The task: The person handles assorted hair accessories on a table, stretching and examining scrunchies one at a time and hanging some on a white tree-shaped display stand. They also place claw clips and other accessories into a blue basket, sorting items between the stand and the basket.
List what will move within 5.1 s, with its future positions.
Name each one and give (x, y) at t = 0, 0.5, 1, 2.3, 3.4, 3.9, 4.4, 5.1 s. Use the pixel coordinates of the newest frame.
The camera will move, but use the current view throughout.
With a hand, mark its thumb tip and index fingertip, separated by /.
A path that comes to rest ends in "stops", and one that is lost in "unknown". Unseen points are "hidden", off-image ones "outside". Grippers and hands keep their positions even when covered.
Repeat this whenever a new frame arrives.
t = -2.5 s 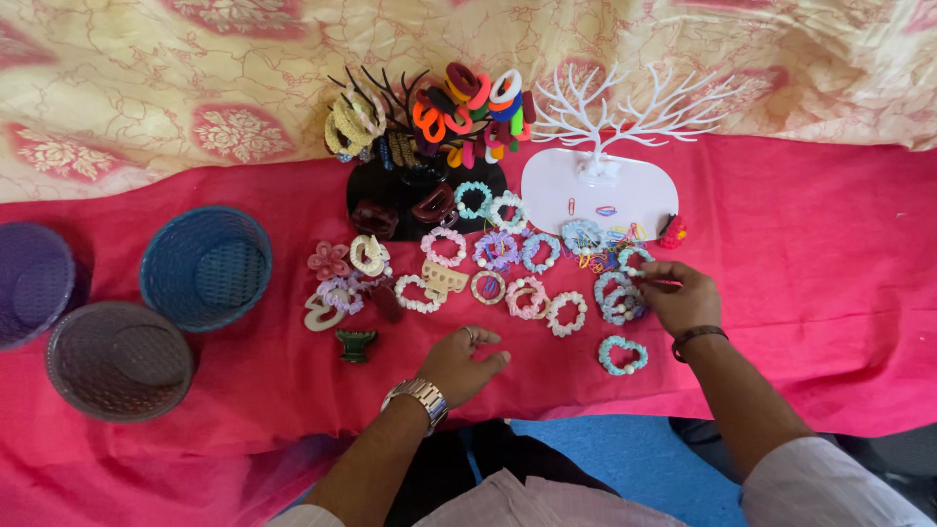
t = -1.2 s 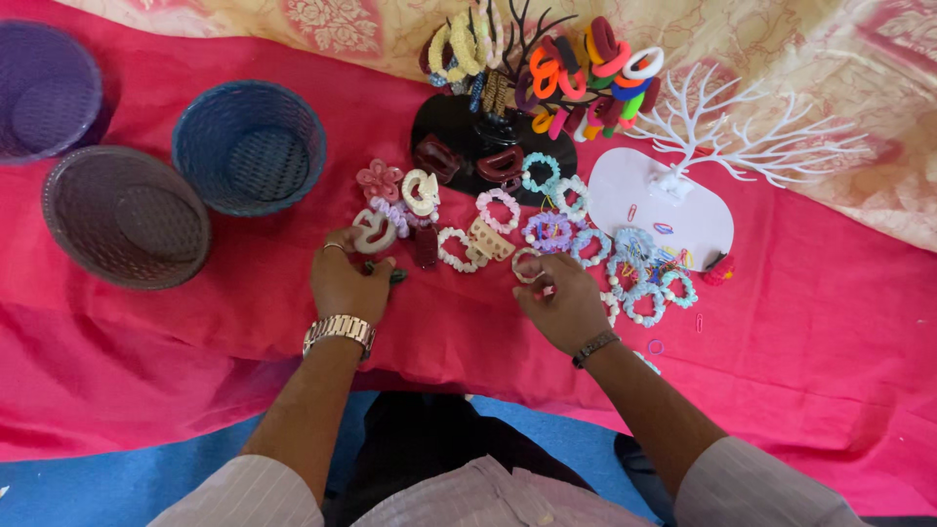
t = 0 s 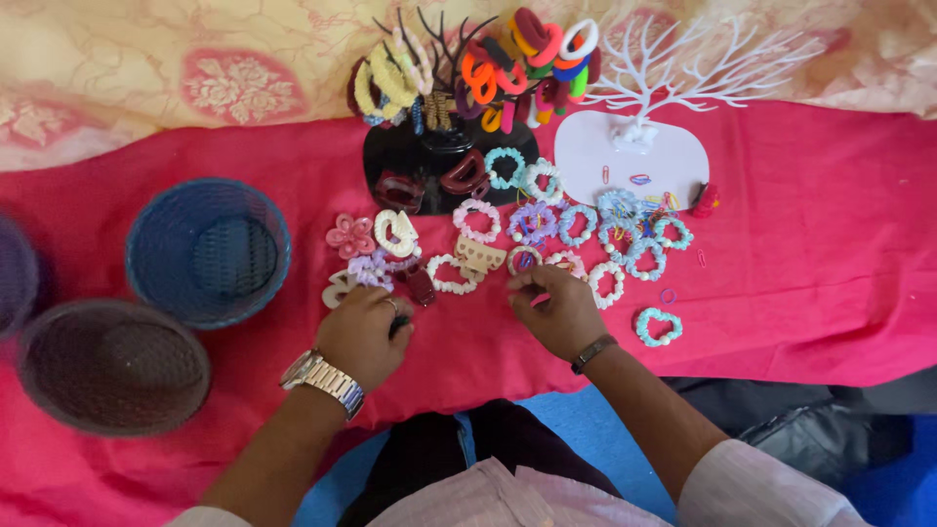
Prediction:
dark green claw clip: (400, 318) (489, 272) (557, 263) (508, 276) (478, 284) (473, 274) (407, 286) (335, 337)
grey-white swirl claw clip: (338, 288) (338, 288) (338, 288) (338, 288) (359, 315) (343, 328) (240, 307) (189, 281)
left hand: (409, 326)/(408, 313) (477, 248)/(482, 241) (540, 239)/(536, 241) (518, 265)/(505, 268) (347, 310)/(327, 313) (327, 319)/(317, 327) (223, 289)/(212, 297) (190, 266)/(175, 260)
right hand: (514, 302)/(515, 286) (494, 318)/(509, 270) (545, 284)/(559, 247) (539, 280)/(529, 255) (482, 309)/(491, 282) (479, 283)/(489, 268) (413, 295)/(410, 274) (347, 349)/(345, 315)

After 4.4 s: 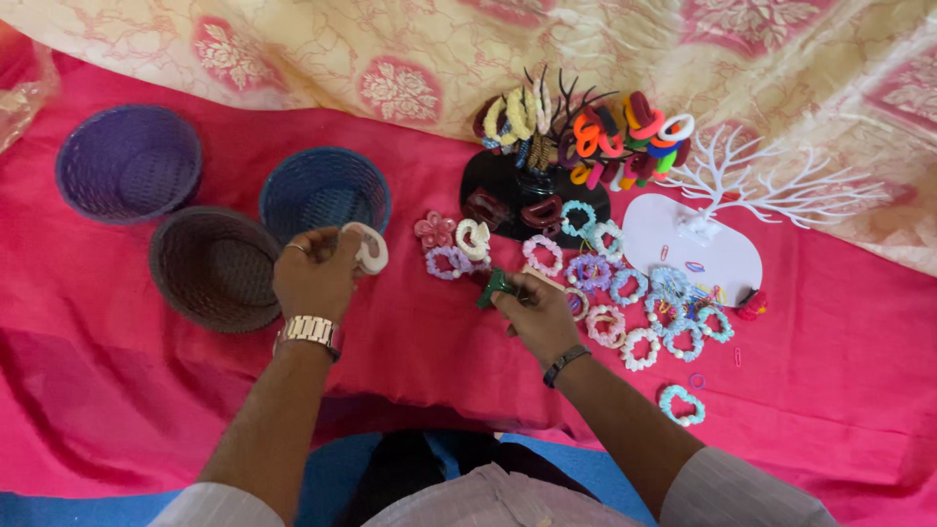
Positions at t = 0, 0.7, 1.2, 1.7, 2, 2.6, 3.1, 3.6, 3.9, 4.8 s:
dark green claw clip: (495, 287) (427, 313) (440, 296) stops
grey-white swirl claw clip: (366, 249) (340, 220) (383, 207) stops
pink flower claw clip: (435, 230) (435, 230) (441, 243) (452, 238) (428, 211) (325, 204) (349, 187) stops
left hand: (358, 230)/(343, 235) (330, 207)/(320, 198) (339, 258)/(340, 252) (334, 267)/(337, 257) (319, 259)/(311, 237) (320, 280)/(326, 263) (309, 266)/(317, 264) (345, 266)/(346, 245) (388, 273)/(386, 257) (457, 236)/(460, 200)
right hand: (497, 297)/(499, 279) (424, 322)/(430, 294) (431, 254)/(436, 240) (414, 243)/(425, 225) (382, 205)/(399, 194) (291, 198)/(301, 188) (322, 190)/(334, 174) (465, 222)/(479, 214) (476, 245)/(495, 239) (467, 242)/(478, 214)

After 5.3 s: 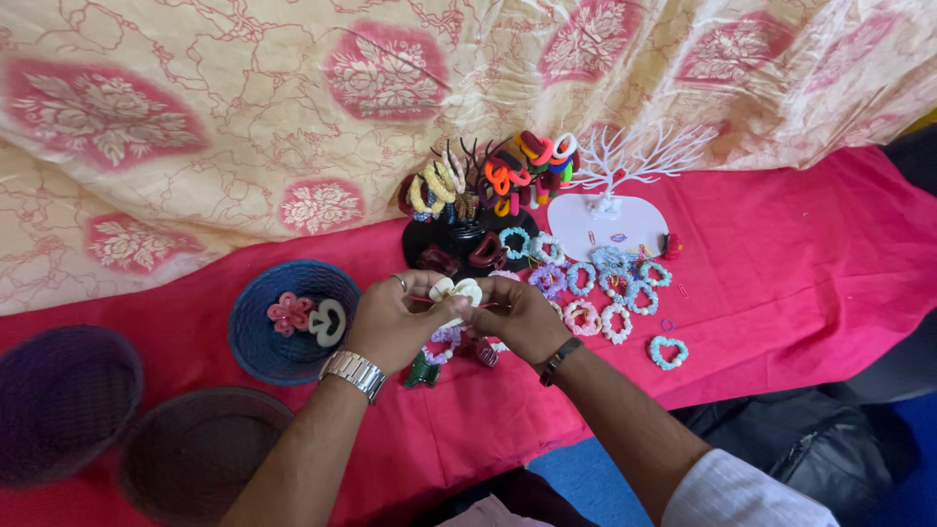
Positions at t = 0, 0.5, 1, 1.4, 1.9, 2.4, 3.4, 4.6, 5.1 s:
cream swirl claw clip: (455, 293) (360, 291) (316, 321) (299, 336) (279, 354) stops
dark red claw clip: (485, 351) (485, 351) (485, 351) (485, 351) (485, 351) (487, 324) (450, 310) (543, 319) (526, 315)
left hand: (462, 304)/(448, 289) (356, 283)/(340, 287) (314, 314)/(311, 309) (320, 332)/(322, 300) (493, 437)/(489, 402) (502, 375)/(500, 330) (479, 311)/(463, 301) (564, 327)/(561, 309) (542, 314)/(540, 297)
right hand: (469, 312)/(463, 293) (468, 309)/(462, 291) (461, 304)/(458, 288) (482, 307)/(477, 293) (510, 325)/(512, 324) (532, 336)/(535, 334) (571, 335)/(570, 333) (572, 311)/(562, 300) (559, 317)/(549, 298)

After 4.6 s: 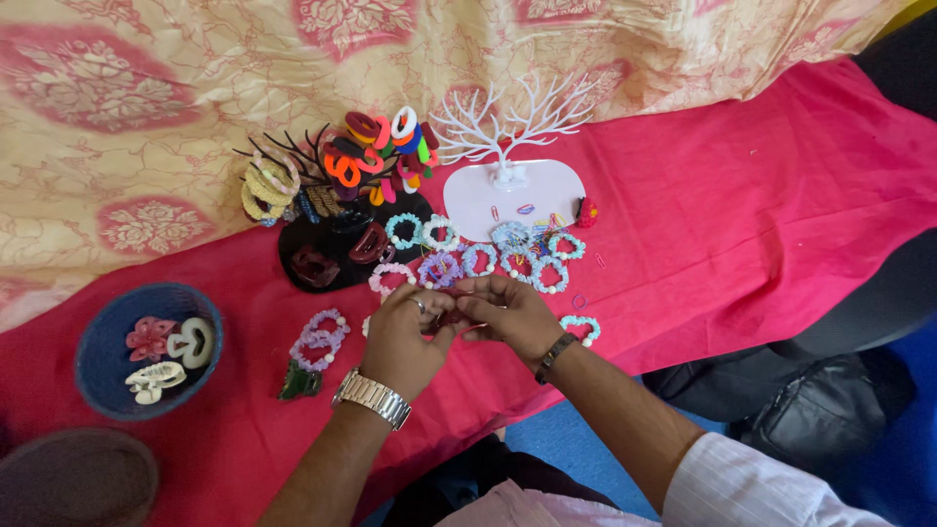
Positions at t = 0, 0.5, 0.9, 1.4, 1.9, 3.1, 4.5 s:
dark red claw clip: (451, 309) (431, 308) (372, 340) (278, 395) (205, 396) (156, 345) (161, 338)
maroon rectangular claw clip: (313, 265) (313, 265) (313, 265) (313, 265) (313, 265) (313, 265) (216, 337)
left hand: (455, 325)/(450, 306) (431, 314)/(432, 293) (376, 368)/(361, 340) (258, 434)/(243, 407) (151, 454)/(134, 430) (119, 493)/(41, 449) (121, 399)/(136, 400)
right hand: (467, 303)/(459, 291) (449, 314)/(441, 293) (371, 349)/(365, 329) (269, 409)/(263, 384) (173, 441)/(167, 408) (103, 383)/(112, 371) (145, 432)/(119, 409)

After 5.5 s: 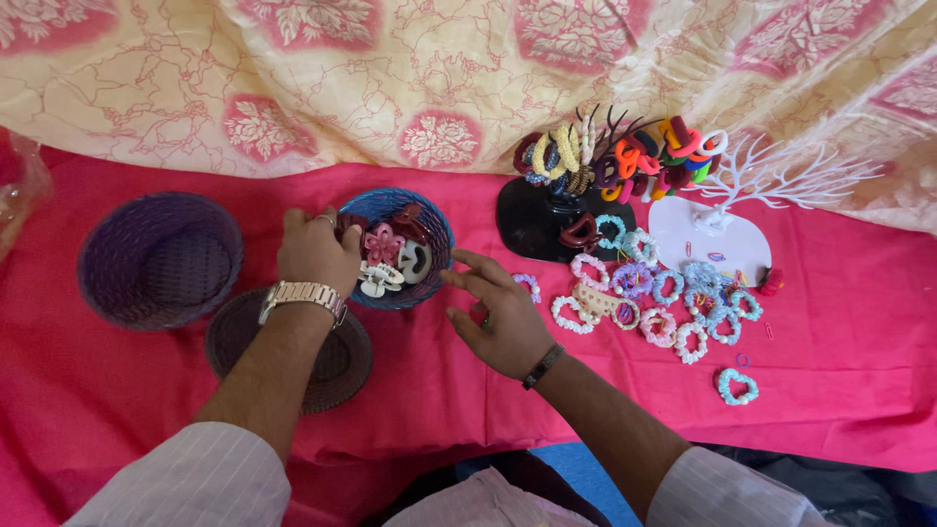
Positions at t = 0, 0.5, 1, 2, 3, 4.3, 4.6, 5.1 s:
maroon rectangular claw clip: (348, 227) (343, 233) (325, 248) stops
maroon open-loop claw clip: (578, 233) (578, 233) (563, 244) (635, 315) (602, 319) (370, 252) (343, 198) (368, 222)
left hand: (357, 230)/(334, 217) (367, 239)/(326, 211) (495, 304)/(486, 274) (622, 308)/(620, 296) (599, 315)/(599, 303) (372, 267)/(352, 243) (352, 214)/(340, 187) (361, 243)/(354, 206)
right hand: (454, 315)/(443, 276) (543, 280)/(552, 262) (564, 259)/(560, 251) (640, 310)/(637, 298) (613, 303)/(599, 298) (452, 313)/(450, 283) (460, 312)/(462, 286) (479, 313)/(480, 287)

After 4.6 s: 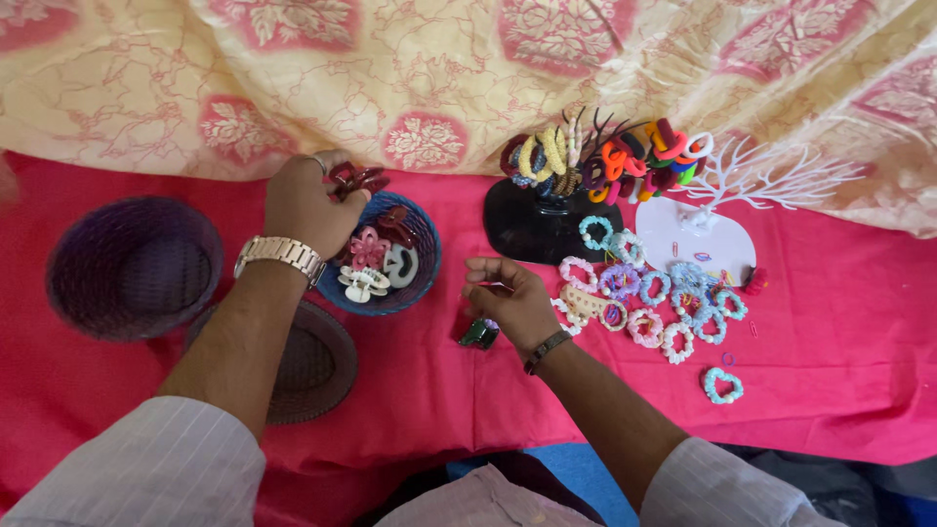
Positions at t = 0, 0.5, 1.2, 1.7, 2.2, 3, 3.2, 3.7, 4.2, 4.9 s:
dark green claw clip: (479, 332) (479, 332) (488, 319) (495, 308) (470, 307) (413, 277) (408, 274) (403, 264) (410, 262) (420, 258)
maroon open-loop claw clip: (356, 180) (377, 207) (370, 211) stops
left hand: (364, 196)/(351, 170) (372, 226)/(363, 190) (500, 352)/(498, 342) (513, 352)/(516, 316) (495, 318)/(482, 309) (411, 282)/(405, 280) (401, 271)/(393, 263) (409, 276)/(400, 264) (460, 278)/(447, 253) (565, 317)/(565, 305)
right hand: (470, 293)/(471, 268) (488, 294)/(488, 269) (496, 347)/(496, 330) (543, 350)/(546, 335) (547, 348)/(548, 332) (440, 311)/(431, 281) (430, 307)/(424, 282) (436, 301)/(432, 275) (540, 294)/(539, 291) (578, 308)/(583, 298)

